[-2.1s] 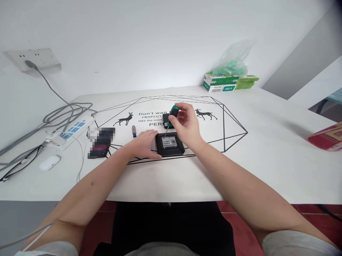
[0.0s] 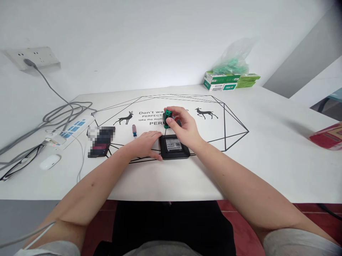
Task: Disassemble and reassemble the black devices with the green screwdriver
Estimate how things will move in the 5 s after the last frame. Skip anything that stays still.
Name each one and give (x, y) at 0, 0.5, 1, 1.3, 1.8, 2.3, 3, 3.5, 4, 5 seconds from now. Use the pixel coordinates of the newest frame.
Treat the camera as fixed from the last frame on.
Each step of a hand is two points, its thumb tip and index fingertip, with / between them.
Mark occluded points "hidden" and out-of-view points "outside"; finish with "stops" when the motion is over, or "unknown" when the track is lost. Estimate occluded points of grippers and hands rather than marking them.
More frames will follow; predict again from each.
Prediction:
green and black screwdriver: (167, 122) (166, 123) (167, 123) (166, 122) (166, 123) (167, 122) (192, 130) (192, 130) stops
black square device: (175, 146) (175, 146) (174, 146) (175, 145) (174, 146) (174, 146) (173, 146) (161, 130) (152, 127) (152, 127)
left hand: (163, 161)/(164, 136) (163, 161)/(163, 136) (163, 160)/(164, 136) (163, 160)/(164, 136) (163, 160)/(164, 136) (163, 160)/(164, 136) (170, 161)/(175, 131) (160, 144)/(156, 115) (160, 142)/(145, 110) (154, 135)/(145, 121)
right hand: (167, 119)/(165, 110) (172, 115)/(164, 109) (166, 120)/(173, 114) (167, 120)/(166, 111) (171, 119)/(163, 111) (165, 122)/(163, 111) (187, 128)/(186, 123) (173, 109)/(169, 118) (152, 140)/(149, 123) (163, 136)/(161, 130)

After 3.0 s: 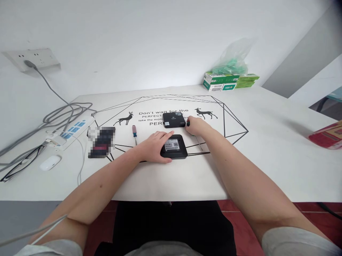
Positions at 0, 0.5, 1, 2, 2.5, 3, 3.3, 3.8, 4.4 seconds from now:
black square device: (173, 146) (162, 130) (153, 127) (153, 127) (154, 125) (154, 123) (155, 121) stops
left hand: (171, 161)/(175, 132) (161, 144)/(156, 116) (160, 142)/(145, 110) (154, 136)/(145, 121) (152, 133)/(144, 119) (149, 131)/(147, 131) (144, 128)/(146, 127) (145, 126)/(146, 129) (147, 129)/(151, 122)
right hand: (187, 128)/(186, 123) (173, 109)/(169, 118) (153, 140)/(150, 123) (163, 136)/(161, 131) (166, 132)/(162, 133) (160, 138)/(158, 133) (160, 137)/(159, 130) (159, 136)/(160, 126) (168, 124)/(169, 118)

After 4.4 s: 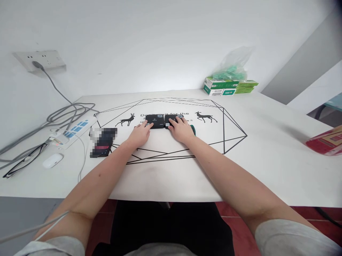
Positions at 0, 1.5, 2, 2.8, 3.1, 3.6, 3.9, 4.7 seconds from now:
green and black screwdriver: (193, 131) (193, 131) (193, 131) (193, 131) (193, 131) (186, 127) (181, 122) (178, 127)
black square device: (175, 122) (174, 127) (173, 127) (166, 133) (167, 144) (168, 148) stops
left hand: (148, 130)/(152, 124) (148, 133)/(153, 129) (148, 131)/(152, 127) (168, 152)/(161, 118) (165, 159)/(170, 131) (168, 162)/(171, 138) (167, 161)/(171, 137) (172, 162)/(173, 139)
right hand: (169, 127)/(170, 120) (170, 136)/(168, 125) (168, 139)/(169, 122) (165, 146)/(163, 111) (178, 118)/(185, 111) (183, 122)/(184, 116) (176, 114)/(178, 102) (169, 122)/(173, 113)

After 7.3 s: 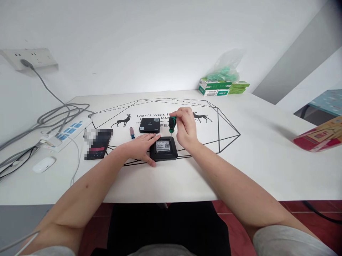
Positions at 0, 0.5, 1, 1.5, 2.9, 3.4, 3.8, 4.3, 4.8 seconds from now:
right hand: (179, 117)/(169, 117) (169, 119)/(173, 115) (177, 119)/(165, 117) (164, 123)/(170, 116) (172, 121)/(170, 114) (180, 119)/(169, 118) (165, 122)/(170, 115) (180, 119)/(168, 116) (172, 120)/(171, 113)

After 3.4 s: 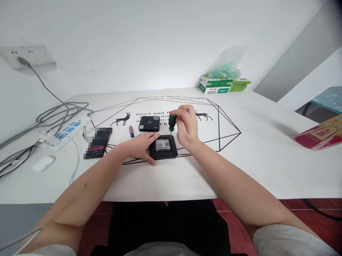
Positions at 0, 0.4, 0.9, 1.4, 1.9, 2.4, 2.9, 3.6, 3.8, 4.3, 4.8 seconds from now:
right hand: (180, 117)/(168, 116) (164, 120)/(170, 113) (180, 117)/(168, 114) (172, 118)/(171, 111) (175, 115)/(177, 108) (175, 113)/(180, 106) (173, 114)/(179, 108) (173, 115)/(176, 109) (173, 116)/(176, 110) stops

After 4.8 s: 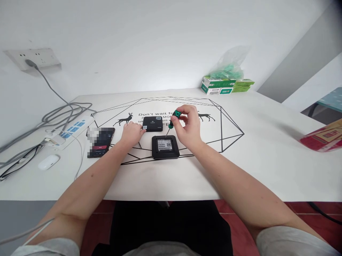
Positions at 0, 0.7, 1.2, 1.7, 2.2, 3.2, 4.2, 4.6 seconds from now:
green and black screwdriver: (173, 122) (171, 123) (170, 124) (167, 127) stops
black square device: (165, 146) (170, 149) (174, 152) stops
left hand: (145, 129)/(141, 133) (161, 163)/(163, 141) (166, 168)/(166, 142) (166, 170)/(167, 139) stops
right hand: (173, 117)/(176, 112) (172, 118)/(174, 112) (170, 120)/(171, 115) (165, 124)/(165, 115) (171, 121)/(161, 116) (170, 122)/(163, 116) (170, 122)/(165, 115) (175, 119)/(165, 118)

